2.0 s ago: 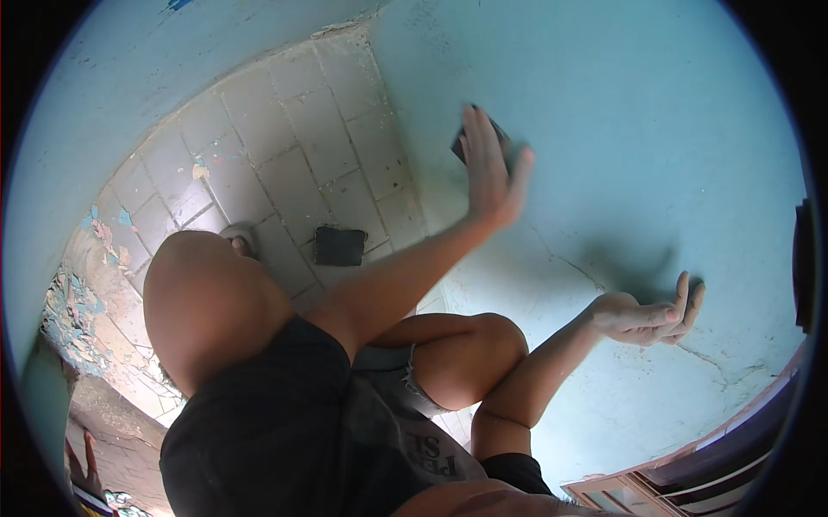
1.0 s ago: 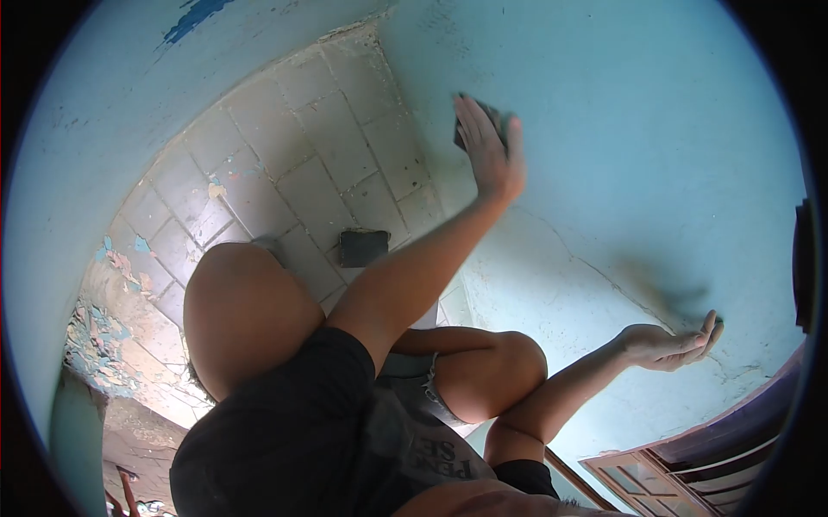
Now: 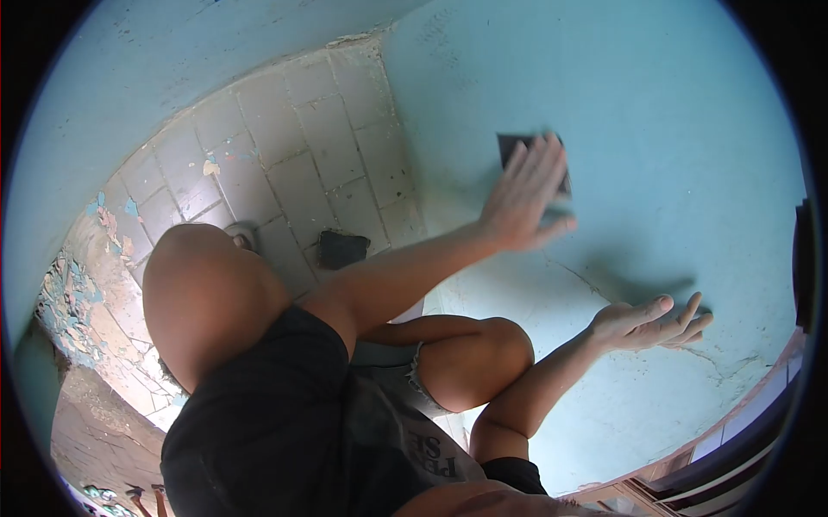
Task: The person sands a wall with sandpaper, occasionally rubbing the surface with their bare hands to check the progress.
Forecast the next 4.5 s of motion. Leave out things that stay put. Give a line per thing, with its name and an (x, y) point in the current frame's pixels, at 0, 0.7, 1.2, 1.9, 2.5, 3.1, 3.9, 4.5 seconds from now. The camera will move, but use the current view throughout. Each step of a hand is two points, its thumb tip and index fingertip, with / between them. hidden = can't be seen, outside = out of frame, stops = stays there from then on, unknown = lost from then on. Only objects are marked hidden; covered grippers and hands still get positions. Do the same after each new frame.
dark square sandpaper sheet: (534, 164) (533, 163) (541, 229) (447, 125) (481, 187) (430, 106) (422, 123) (425, 194)
left hand: (573, 221)/(547, 144) (584, 222)/(547, 147) (570, 267)/(557, 198) (473, 110)/(434, 102) (513, 185)/(466, 167) (465, 100)/(421, 86) (438, 115)/(411, 121) (440, 177)/(414, 177)
right hand: (674, 302)/(696, 292) (676, 356)/(692, 347) (678, 322)/(694, 316) (677, 323)/(694, 305) (678, 320)/(693, 299) (682, 324)/(691, 295) (677, 319)/(683, 287) (678, 315)/(682, 288)

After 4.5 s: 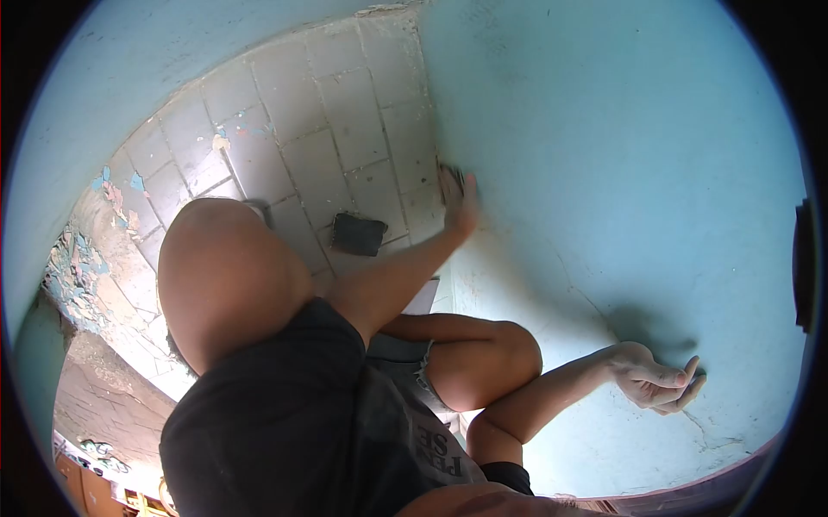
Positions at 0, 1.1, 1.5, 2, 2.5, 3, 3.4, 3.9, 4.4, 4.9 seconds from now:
dark square sandpaper sheet: (452, 185) (462, 153) (460, 206) (458, 154) (456, 144) (478, 126) (456, 138) (458, 196) (457, 159) (457, 171)
left hand: (470, 171)/(442, 164) (488, 139)/(450, 136) (476, 180)/(450, 181) (485, 139)/(450, 137) (473, 128)/(448, 138) (498, 131)/(462, 122) (473, 110)/(441, 115) (461, 172)/(461, 197) (479, 145)/(448, 138) (470, 153)/(454, 158)

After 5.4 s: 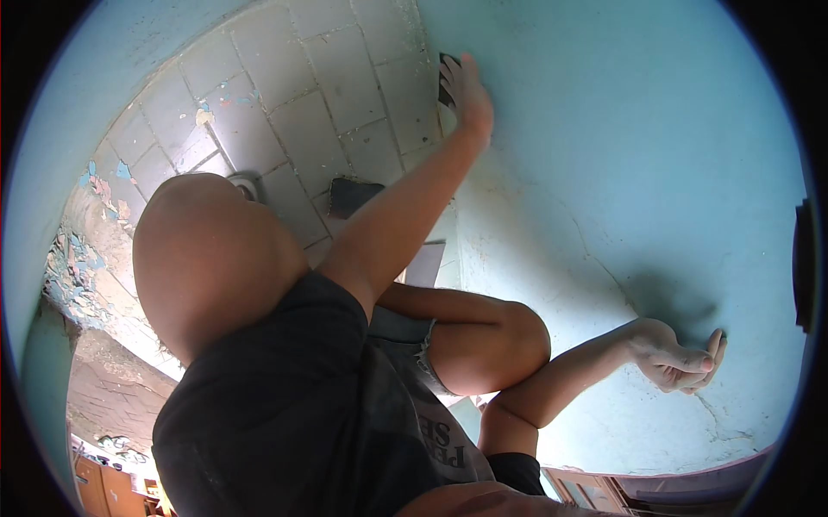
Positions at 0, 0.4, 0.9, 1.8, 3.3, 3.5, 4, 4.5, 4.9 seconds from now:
dark square sandpaper sheet: (452, 79) (455, 96) (470, 69) (455, 139) (524, 173) (485, 132) (488, 132) (532, 169) (532, 143)
left hand: (466, 70)/(443, 77) (472, 70)/(445, 74) (503, 74)/(463, 64) (507, 125)/(465, 124) (574, 174)/(518, 146) (522, 116)/(475, 111) (532, 120)/(479, 110) (588, 219)/(537, 150) (594, 191)/(540, 127)
right hand: (713, 370)/(717, 322) (711, 374)/(717, 324) (712, 378)/(718, 324) (709, 371)/(714, 324) (695, 390)/(709, 338) (693, 401)/(707, 347) (690, 399)/(706, 353) (696, 400)/(714, 391) (699, 382)/(715, 370)

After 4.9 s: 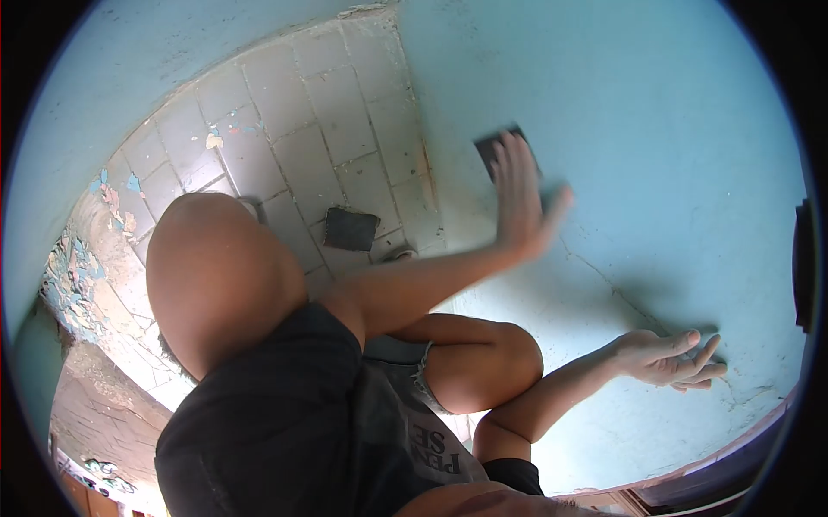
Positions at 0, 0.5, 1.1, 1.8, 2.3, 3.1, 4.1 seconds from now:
dark square sandpaper sheet: (506, 156) (525, 171) (472, 97) (479, 98) (508, 145) (527, 151) (480, 119)
left hand: (566, 192)/(512, 142) (582, 222)/(538, 153) (539, 124)/(481, 92) (546, 116)/(487, 81) (565, 163)/(508, 117) (577, 170)/(519, 119) (529, 122)/(475, 101)
right hand: (700, 343)/(714, 332) (698, 331)/(714, 325) (703, 345)/(716, 327) (710, 317)/(707, 290) (704, 304)/(706, 282) (698, 376)/(711, 352) (697, 366)/(709, 328)

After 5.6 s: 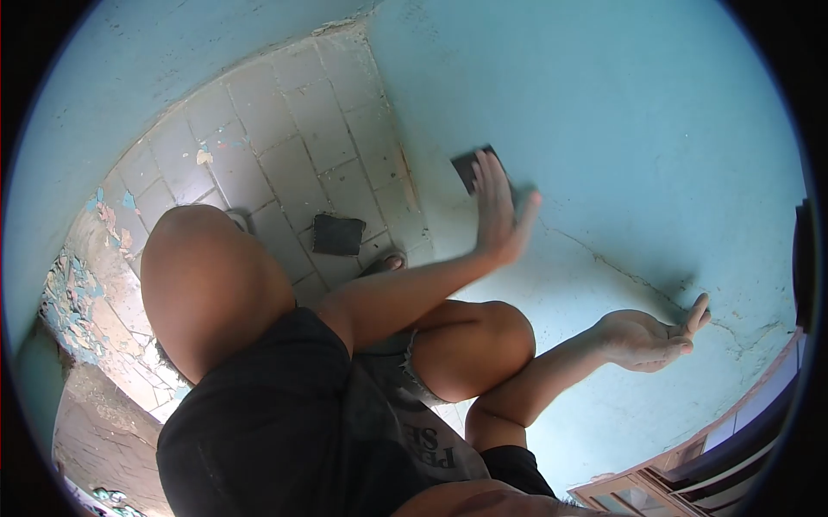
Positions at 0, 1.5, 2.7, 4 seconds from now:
dark square sandpaper sheet: (480, 172) (461, 128) (409, 95) (403, 110)
left hand: (539, 194)/(485, 156) (526, 147)/(470, 114) (446, 76)/(404, 82) (426, 81)/(396, 99)
right hand: (685, 355)/(700, 308) (686, 320)/(693, 279) (691, 286)/(691, 249) (689, 272)/(687, 237)

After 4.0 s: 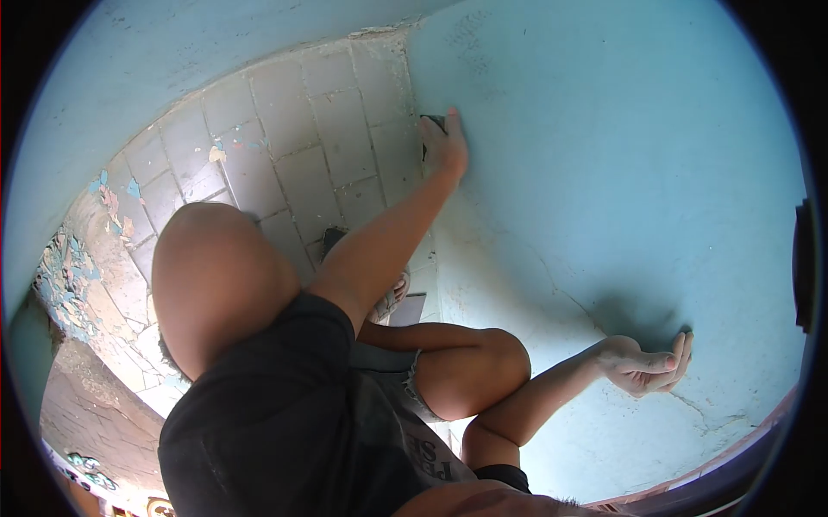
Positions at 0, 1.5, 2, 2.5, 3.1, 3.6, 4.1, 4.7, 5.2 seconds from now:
dark square sandpaper sheet: (433, 137) hidden hidden (435, 126) (483, 229) (523, 217) (521, 183) (511, 201) (500, 188)
right hand: (675, 369)/(683, 332) (675, 357)/(681, 321) (678, 356)/(681, 319) (684, 362)/(684, 321) (682, 335)/(684, 299) (672, 335)/(674, 299) (670, 348)/(672, 307) (671, 388)/(679, 330) (667, 386)/(678, 331)

